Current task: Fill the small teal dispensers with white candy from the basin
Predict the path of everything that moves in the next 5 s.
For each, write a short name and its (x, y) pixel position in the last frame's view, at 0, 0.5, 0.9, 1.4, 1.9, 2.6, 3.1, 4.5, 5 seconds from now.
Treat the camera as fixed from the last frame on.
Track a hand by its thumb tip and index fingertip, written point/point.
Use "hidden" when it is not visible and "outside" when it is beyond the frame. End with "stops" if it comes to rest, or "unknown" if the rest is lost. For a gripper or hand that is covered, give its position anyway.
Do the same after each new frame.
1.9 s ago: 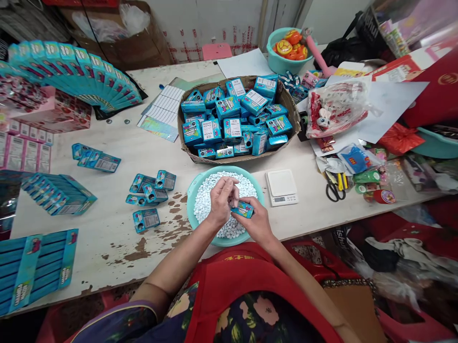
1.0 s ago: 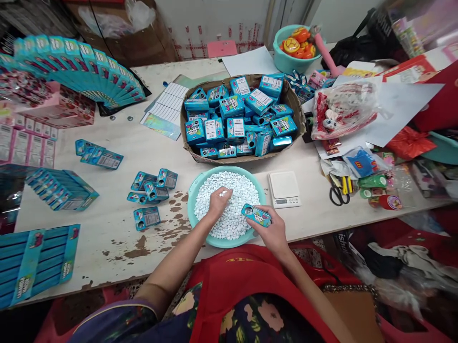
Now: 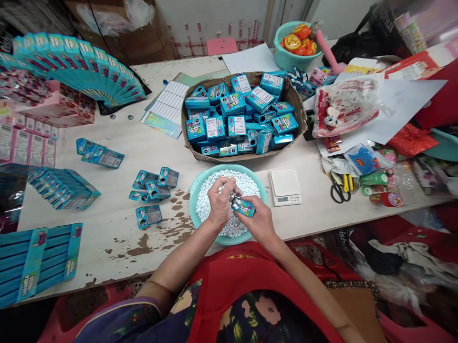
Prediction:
small teal dispenser: (243, 207) (245, 206) (244, 205) (245, 204) (247, 204) (292, 179) stops
small teal dispenser: hidden hidden hidden hidden hidden hidden (259, 199) (243, 210) (249, 204)
left hand: (234, 179)/(234, 188) (234, 176)/(234, 184) (235, 178)/(236, 186) (235, 178)/(236, 186) (235, 176)/(240, 186) (242, 136)/(247, 117) (253, 189)/(254, 182) (228, 182)/(234, 185) (238, 176)/(237, 183)
right hand: (237, 210)/(241, 200) (239, 208)/(243, 198) (237, 208)/(241, 198) (238, 207)/(242, 197) (239, 208)/(244, 196) (292, 180)/(296, 175) (253, 203)/(265, 185) (237, 212)/(238, 202) (241, 208)/(245, 197)

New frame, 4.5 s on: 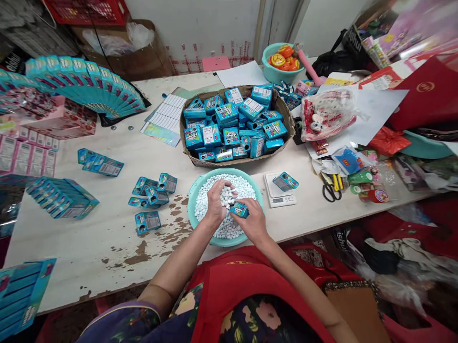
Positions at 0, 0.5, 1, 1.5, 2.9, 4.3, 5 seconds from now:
left hand: (224, 182)/(230, 186) (233, 176)/(233, 183) (233, 177)/(234, 181) (231, 177)/(235, 179) (228, 185)/(228, 187) (230, 177)/(232, 181) (238, 183)/(239, 186)
right hand: (233, 212)/(235, 201) (238, 207)/(241, 197) (236, 205)/(240, 195) (234, 205)/(239, 195) (233, 210)/(236, 200) (236, 207)/(239, 195) (238, 208)/(244, 198)

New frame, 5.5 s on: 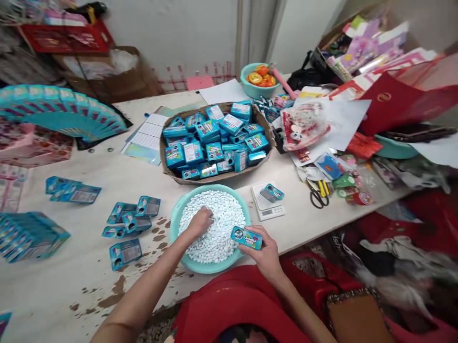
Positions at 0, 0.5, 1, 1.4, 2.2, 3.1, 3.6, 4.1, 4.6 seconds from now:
small teal dispenser: (247, 238) (284, 251) (287, 248) (292, 248) (286, 254) (292, 250) (286, 253) (292, 250) (294, 249)
left hand: (211, 219)/(212, 218) (213, 209)/(211, 214) (267, 188)/(270, 191) (270, 185)/(275, 187) (222, 213)/(217, 213) (220, 213)/(218, 211) (233, 207)/(230, 208) (269, 186)/(272, 188) (268, 186)/(265, 183)
right hand: (241, 246)/(246, 230) (279, 254)/(284, 244) (283, 251)/(287, 242) (288, 251)/(291, 243) (281, 257)/(285, 247) (288, 252)/(292, 244) (282, 255)/(286, 246) (289, 252)/(293, 244) (290, 251)/(294, 243)

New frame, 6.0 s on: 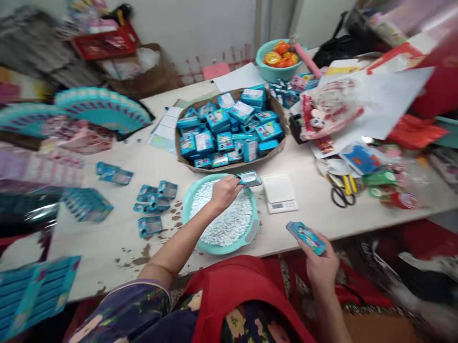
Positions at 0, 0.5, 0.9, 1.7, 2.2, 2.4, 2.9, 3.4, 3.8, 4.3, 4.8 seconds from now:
small teal dispenser: (248, 179) (157, 214) (126, 221) stops
small teal dispenser: (307, 238) (286, 226) (277, 243) (277, 229) (277, 227) (277, 226) (274, 232) (269, 231) (238, 222) (228, 220) (227, 219)
small teal dispenser: (167, 190) (167, 190) (167, 190) (130, 200) (125, 200) stops
small teal dispenser: (150, 226) (150, 226) (150, 226) (150, 226) (125, 239) (116, 242) (119, 236) stops
left hand: (241, 184)/(238, 185) (155, 217)/(154, 221) (208, 199)/(210, 198) (146, 197)/(147, 193) (149, 227)/(153, 218) (139, 230)/(145, 222) (207, 203)/(207, 195) (209, 193)/(211, 199) (200, 188)/(202, 196) (205, 190)/(207, 202) (205, 188)/(210, 200)
right hand: (302, 239)/(313, 232) (278, 231)/(288, 220) (266, 245)/(275, 235) (262, 225)/(276, 219) unknown

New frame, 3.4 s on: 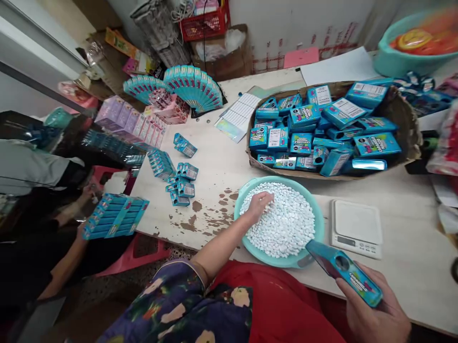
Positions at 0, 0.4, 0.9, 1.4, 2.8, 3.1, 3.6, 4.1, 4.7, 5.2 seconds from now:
small teal dispenser: (347, 273) (305, 243) (292, 235) (290, 232) (379, 222) (376, 219) stops
small teal dispenser: hidden hidden hidden hidden (304, 168) (308, 226) (336, 282) (330, 255) (293, 229) (298, 229)
left hand: (276, 196)/(274, 203) (275, 190)/(272, 198) (291, 198)/(286, 211) (294, 197)/(291, 210) (296, 163)/(290, 156) (306, 211)/(312, 216) (283, 205)/(278, 197) (289, 205)/(283, 207) (286, 197)/(287, 203) (295, 189)/(296, 199)
right hand: (334, 271)/(347, 260) (301, 245)/(309, 235) (288, 237)/(296, 226) (287, 235)/(294, 223) (377, 229)/(409, 225) (337, 248)/(361, 234) (333, 289)/(339, 275) (321, 255)/(330, 250) (287, 229)/(293, 221) (291, 227)/(297, 218)

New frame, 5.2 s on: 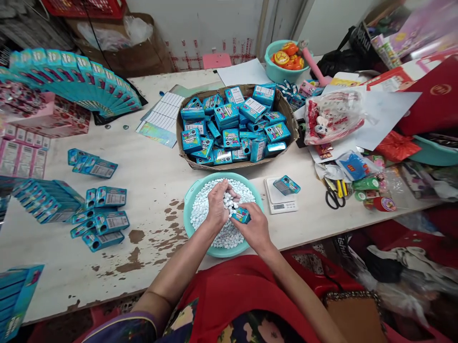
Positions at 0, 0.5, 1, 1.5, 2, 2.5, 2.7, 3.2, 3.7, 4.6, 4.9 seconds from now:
small teal dispenser: (240, 215) (242, 213) (242, 216) (245, 218) (246, 221) (264, 224) (256, 219) (235, 214) (240, 214) stops
left hand: (227, 182)/(231, 190) (228, 184)/(232, 190) (230, 187)/(235, 190) (233, 189)/(238, 191) (240, 186)/(244, 187) (241, 203)/(237, 204) (229, 195)/(227, 201) (218, 189)/(223, 195) (228, 185)/(228, 192) (234, 186)/(234, 190) (240, 190)/(237, 194)
right hand: (235, 216)/(237, 207) (234, 217)/(238, 206) (235, 218)/(240, 207) (237, 218)/(242, 206) (240, 225)/(243, 213) (257, 227)/(262, 215) (249, 223)/(254, 211) (229, 219)/(232, 208) (232, 218)/(237, 205) stops

